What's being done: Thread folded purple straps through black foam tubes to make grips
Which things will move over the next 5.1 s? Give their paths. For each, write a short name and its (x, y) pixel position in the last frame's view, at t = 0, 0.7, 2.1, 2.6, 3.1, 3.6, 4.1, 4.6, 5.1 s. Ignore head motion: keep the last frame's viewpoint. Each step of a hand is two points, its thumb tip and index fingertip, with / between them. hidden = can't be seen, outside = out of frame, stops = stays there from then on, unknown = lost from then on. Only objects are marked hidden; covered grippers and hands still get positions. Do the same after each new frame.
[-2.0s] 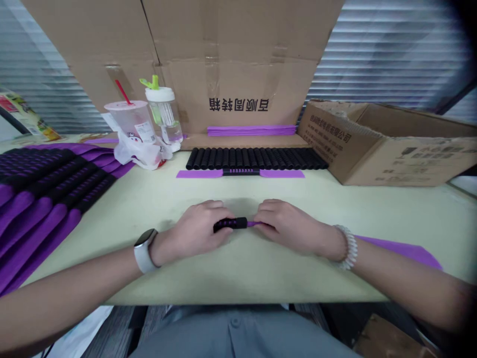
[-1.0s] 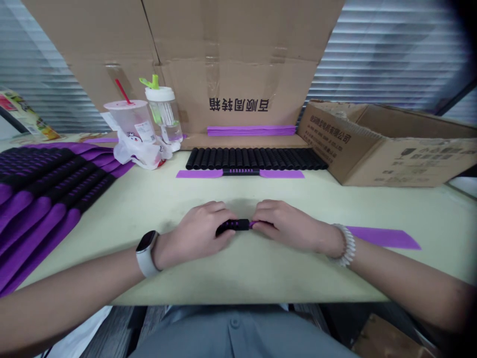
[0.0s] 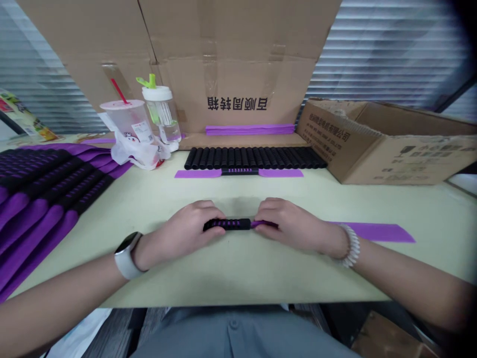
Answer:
purple strap: (261, 224) (262, 224) (256, 220) (258, 221) (260, 221) (264, 220) (265, 218) stops
left hand: (222, 227)/(227, 224) (224, 229)/(227, 224) (216, 228)/(222, 222) (218, 226)/(222, 221) (214, 225)/(216, 222) (216, 224)/(218, 224) (218, 226)/(220, 224) (218, 224)/(221, 223) (216, 224)/(220, 217)
right hand: (256, 226)/(254, 229) (256, 224)/(257, 231) (257, 224)/(261, 231) (255, 223)/(263, 232) (262, 223)/(266, 228) (262, 221)/(265, 230) (260, 219)/(262, 227) (261, 218)/(264, 228) (263, 217)/(265, 228)

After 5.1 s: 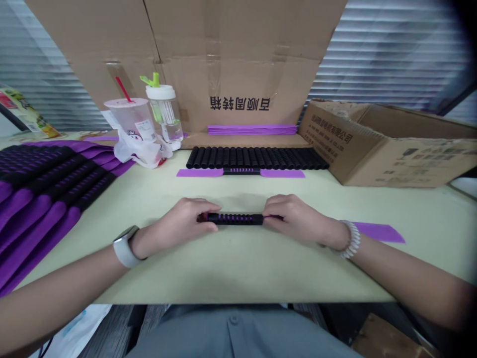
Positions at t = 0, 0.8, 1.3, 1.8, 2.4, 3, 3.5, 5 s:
black foam tube: (236, 219) (240, 217) (251, 190) (259, 185) (239, 217) (241, 212) (243, 202) (244, 191)
purple strap: (270, 217) (275, 217) (263, 189) (251, 185) (239, 216) (241, 212) (240, 203) (235, 191)
left hand: (217, 223)/(221, 216) (208, 217)/(208, 223) (193, 191)/(194, 193) (187, 184)/(188, 175) (223, 225)/(222, 214) (220, 215)/(211, 220) (214, 207)/(205, 210) (209, 202)/(215, 185)
right hand: (265, 216)/(266, 227) (264, 223)/(258, 221) (271, 195)/(266, 190) (275, 190)/(269, 183) (254, 221)/(248, 213) (257, 220)/(257, 214) (261, 209)/(262, 201) (259, 193)/(258, 186)

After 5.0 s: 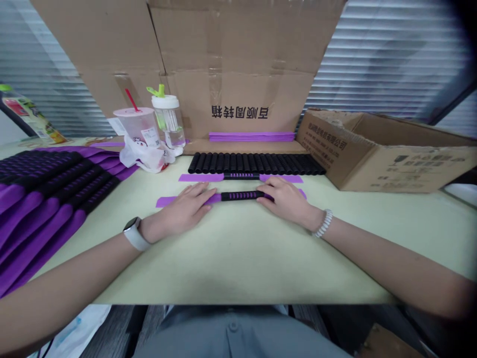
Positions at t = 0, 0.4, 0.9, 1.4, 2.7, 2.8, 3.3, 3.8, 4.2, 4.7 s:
black foam tube: (244, 196) (247, 186) (251, 183) (246, 182) stops
purple strap: (235, 196) (240, 186) (241, 182) stops
left hand: (210, 206)/(216, 190) (191, 189)/(201, 180) (185, 184)/(193, 178) (181, 183)/(189, 178) (197, 190)/(193, 174) stops
right hand: (258, 198)/(257, 191) (271, 188)/(267, 183) (275, 185)/(267, 177) (285, 182)/(278, 180) (247, 133)/(253, 118) (247, 133)/(257, 115) (252, 140)/(256, 135) (249, 142)/(253, 137) unknown

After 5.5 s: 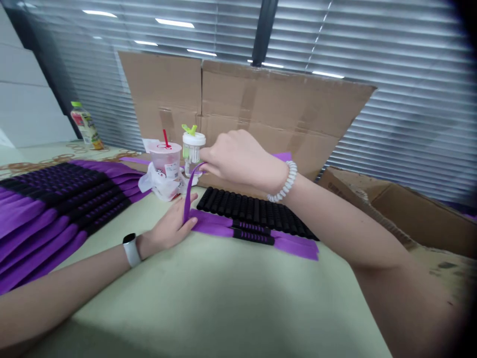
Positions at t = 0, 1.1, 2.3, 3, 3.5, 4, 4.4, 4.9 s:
purple strap: (195, 170) (217, 235) (256, 310) (264, 314) (301, 311) (314, 327) (306, 321) (310, 326)
left hand: (197, 218)/(198, 198) (202, 243)/(220, 225) (172, 284)/(186, 289) (203, 345)/(230, 293) (218, 310)/(231, 273) (220, 318)/(243, 284) (224, 307)/(226, 297) (201, 295)/(200, 299)
right hand: (202, 162)/(215, 163) (228, 238)/(226, 237) (360, 335)/(346, 327) (293, 329)/(280, 288) (241, 331)/(238, 277) (243, 308)/(239, 294) (247, 312)/(242, 305) (249, 317)/(254, 307)

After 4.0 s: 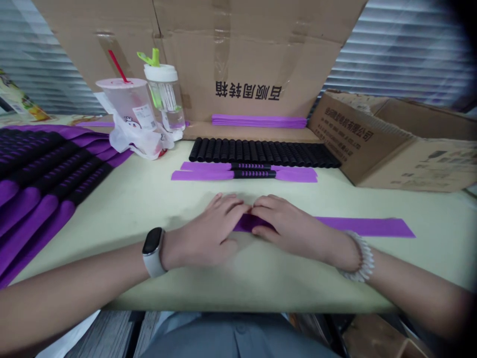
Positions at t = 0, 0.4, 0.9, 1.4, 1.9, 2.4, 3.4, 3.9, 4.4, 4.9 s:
purple strap: (320, 224) (312, 222) (316, 224) (257, 233) (270, 251) (267, 223) (245, 211) (247, 233) (258, 229) (261, 221)
left hand: (235, 239)/(251, 212) (237, 231)/(237, 225) (214, 228)/(213, 230) (236, 233)/(231, 232) (247, 247)/(252, 235) (229, 220)/(232, 217) (198, 186)/(188, 193) (244, 232)/(238, 231) (244, 229)/(230, 234) (244, 227)/(224, 235)
right hand: (254, 228)/(249, 220) (258, 230)/(252, 227) (261, 234)/(264, 226) (261, 226)/(263, 229) (272, 223)/(263, 224) (305, 180)/(295, 185) (277, 206)/(296, 217) (252, 231)/(268, 234) (287, 190)/(288, 197) (328, 160)/(326, 166)

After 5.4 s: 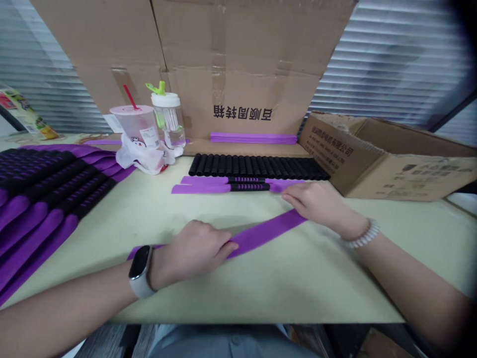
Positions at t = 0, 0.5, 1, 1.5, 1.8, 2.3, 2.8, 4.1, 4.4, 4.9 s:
purple strap: (250, 239) (253, 248) (264, 220) (298, 197) (297, 200) (287, 257) (283, 230) (264, 234) (266, 235) (266, 238)
left hand: (234, 240)/(218, 248) (239, 242)/(229, 248) (228, 217)/(224, 225) (214, 205)/(201, 218) (224, 224)/(225, 219) (234, 255)/(248, 219) (233, 253)/(249, 244) (231, 239)/(237, 235) (231, 239)/(234, 233) (232, 241)/(239, 234)
right hand: (285, 193)/(282, 195) (256, 228)/(243, 220) (287, 195)/(274, 195) (303, 188)/(300, 193) (291, 205)/(292, 205) (301, 261)/(277, 264) (304, 235)/(291, 237) (258, 239)/(254, 236) stops

